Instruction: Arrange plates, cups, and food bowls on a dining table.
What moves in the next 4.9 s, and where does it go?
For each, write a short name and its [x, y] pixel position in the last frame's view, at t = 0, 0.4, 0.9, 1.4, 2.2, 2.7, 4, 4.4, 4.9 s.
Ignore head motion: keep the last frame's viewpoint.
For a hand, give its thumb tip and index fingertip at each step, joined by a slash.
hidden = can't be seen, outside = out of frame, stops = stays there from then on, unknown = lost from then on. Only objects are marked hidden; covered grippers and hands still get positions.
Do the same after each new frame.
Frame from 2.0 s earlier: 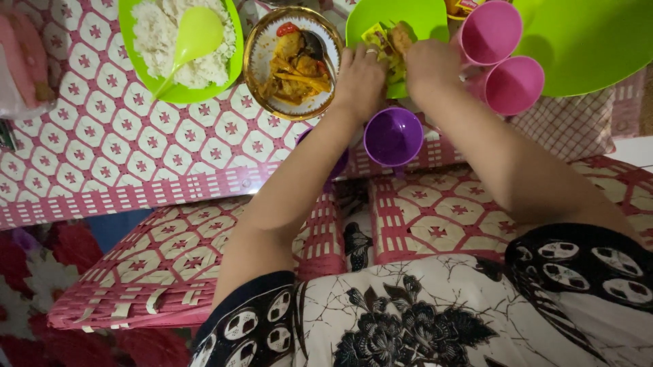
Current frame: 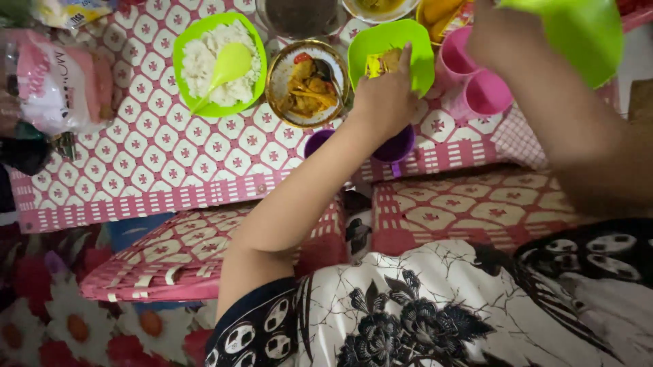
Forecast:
lime green square plate: hidden [569, 85] [570, 102] [545, 53] [561, 45] [545, 94] [256, 154] [255, 160] [252, 170]
left hand: [416, 100]/[403, 41] [457, 147]/[451, 94] [555, 202]/[541, 158] [540, 121]/[526, 101] [536, 101]/[507, 96] [453, 117]/[442, 87] [224, 181]/[223, 183] [225, 179]/[216, 179] [446, 221]/[433, 169]

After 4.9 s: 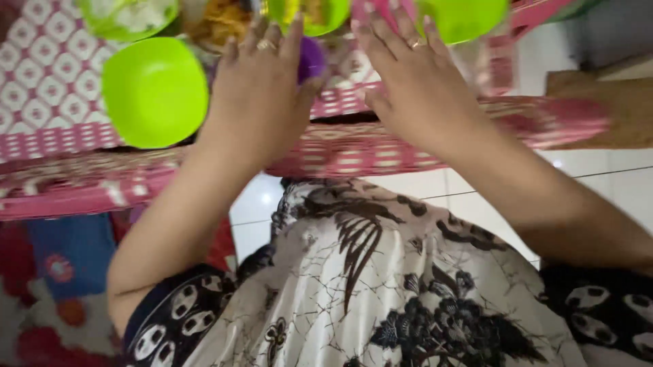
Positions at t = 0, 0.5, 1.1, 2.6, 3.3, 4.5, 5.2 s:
small metal spoon: hidden hidden hidden outside [461, 21] [565, 176] [432, 152]
large metal spoon: hidden hidden hidden outside [476, 6] [613, 177] [455, 160]
left hand: [313, 85]/[293, 17] [540, 89]/[549, 25] [634, 11]/outside outside outside/[470, 3] [640, 206]/[634, 191] [463, 201]/[454, 188]
right hand: [368, 93]/[363, 23] [572, 80]/[579, 19] outside outside [463, 2]/[456, 4] [625, 164]/[623, 173] [453, 156]/[459, 169]

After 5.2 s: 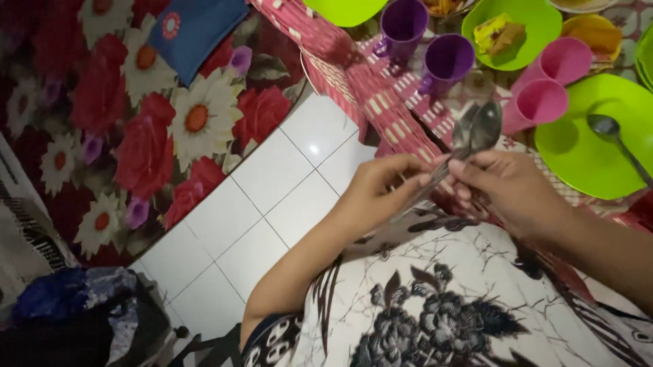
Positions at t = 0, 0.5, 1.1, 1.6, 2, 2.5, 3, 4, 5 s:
small metal spoon: [449, 158] [389, 41] outside [341, 12] outside outside outside hidden hidden
large metal spoon: [454, 163] [389, 37] outside [367, 4] outside outside [493, 252] outside outside
left hand: [426, 179]/[432, 172] [367, 28]/[367, 34] outside [333, 0]/[334, 2] outside outside [489, 245]/[503, 259] outside outside
right hand: [457, 167]/[449, 183] [388, 28]/[382, 35] outside outside/[360, 2] outside outside/[350, 6] [492, 251]/[473, 242] outside outside

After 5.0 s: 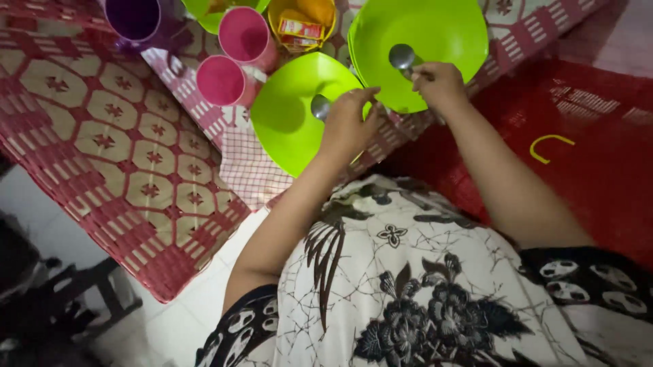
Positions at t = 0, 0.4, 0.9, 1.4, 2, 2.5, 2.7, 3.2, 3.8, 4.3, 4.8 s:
lime green square plate: [420, 46] [420, 46] [412, 47] [436, 29] outside outside outside stops
large metal spoon: [418, 76] outside stops
left hand: [376, 111]/[376, 93] [372, 100]/[365, 67] [375, 106]/[358, 69] [385, 101]/[368, 67] [422, 98]/[409, 58] [427, 99]/[412, 61] [423, 100]/[407, 60] [390, 110]/[368, 73] [371, 116]/[340, 86] [377, 113]/[347, 81] [364, 123]/[325, 97]
right hand: [414, 78]/[413, 74] [449, 46]/[460, 23] [469, 42]/[480, 20] [510, 5]/outside outside outside [448, 40]/outside outside outside outside [363, 78]/[362, 38]

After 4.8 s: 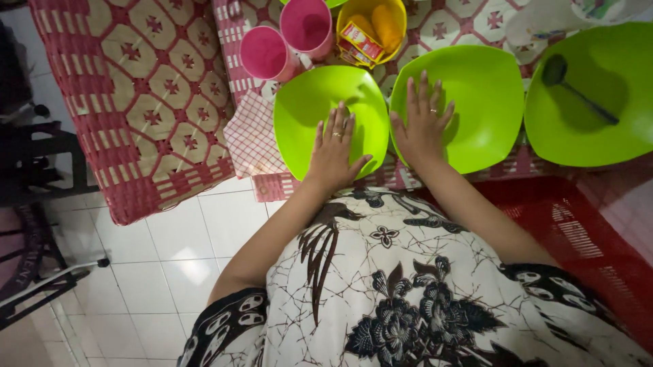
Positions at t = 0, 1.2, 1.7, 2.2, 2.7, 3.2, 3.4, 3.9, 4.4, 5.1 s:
left hand: [369, 156]/[348, 113] [319, 160]/[278, 110] [286, 214]/[252, 159] [251, 274]/[227, 217] [235, 288]/[220, 248] [90, 253]/[63, 210] [55, 214]/[27, 166] [53, 136]/[32, 78] [46, 4]/outside outside
right hand: [389, 115]/[408, 80] [369, 136]/[409, 77] [311, 204]/[343, 157] [259, 260]/[295, 223] [253, 275]/[289, 244] [109, 233]/[148, 199] [59, 196]/[105, 166] [64, 157]/[103, 136] [117, 110]/[164, 102] outside

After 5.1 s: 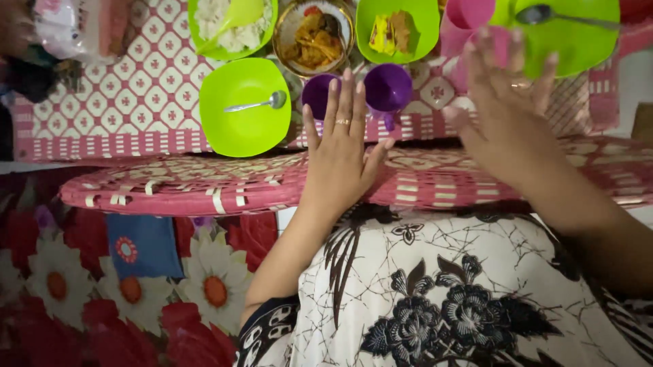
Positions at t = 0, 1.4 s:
left hand: [390, 141]/[356, 86] [351, 110]/[322, 47]
right hand: [449, 110]/[478, 43] [390, 93]/[415, 34]

